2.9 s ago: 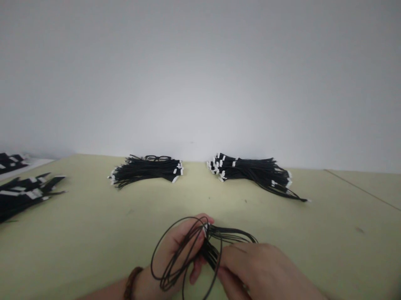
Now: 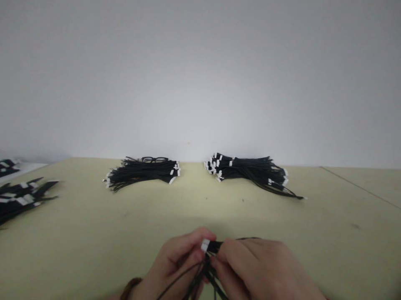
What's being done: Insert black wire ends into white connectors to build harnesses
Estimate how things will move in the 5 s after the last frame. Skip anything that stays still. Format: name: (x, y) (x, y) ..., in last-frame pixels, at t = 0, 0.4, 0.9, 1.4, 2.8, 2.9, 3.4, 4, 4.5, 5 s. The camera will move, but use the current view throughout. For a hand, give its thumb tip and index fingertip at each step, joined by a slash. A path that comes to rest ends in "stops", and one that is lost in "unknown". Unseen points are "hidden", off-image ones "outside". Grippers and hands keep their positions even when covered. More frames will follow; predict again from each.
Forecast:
black wire harness with white connectors: (207, 262) (203, 251) (200, 240) (204, 255) (204, 256) (205, 257) (203, 253) (200, 247) (198, 250) (198, 252)
left hand: (201, 252)/(212, 245) (201, 240)/(208, 228) (196, 225)/(203, 217) (201, 243)/(210, 246) unknown
right hand: (226, 259)/(221, 274) (227, 223)/(223, 210) (264, 277)/(255, 292) (222, 274)/(223, 297) (221, 270)/(218, 292) (221, 270)/(224, 294) (221, 268)/(218, 283) (307, 167)/(301, 159) (226, 255)/(227, 279) (228, 255)/(225, 280)

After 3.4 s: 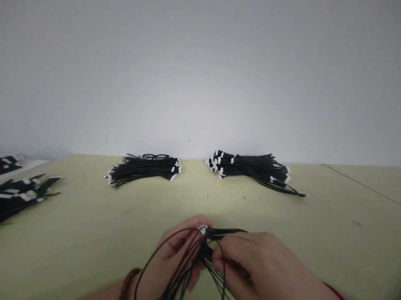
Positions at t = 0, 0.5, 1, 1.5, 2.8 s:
black wire harness with white connectors: (205, 249) (202, 244) (200, 246) (200, 248) (197, 231)
left hand: (206, 236)/(211, 230) (195, 228)/(201, 220) (193, 235)/(203, 222) (190, 238)/(199, 222) (196, 214)/(199, 208)
right hand: (223, 264)/(219, 279) (315, 162)/(308, 154) (228, 252)/(229, 275) (230, 251)/(226, 276) (220, 287)/(232, 291)

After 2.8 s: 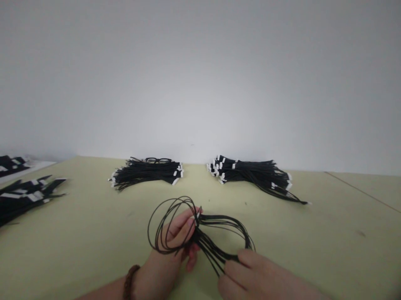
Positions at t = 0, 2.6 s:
black wire harness with white connectors: (199, 235) (209, 252)
left hand: (199, 217)/(202, 212) (205, 246)/(211, 231)
right hand: (222, 292)/(233, 296) (231, 234)/(226, 240)

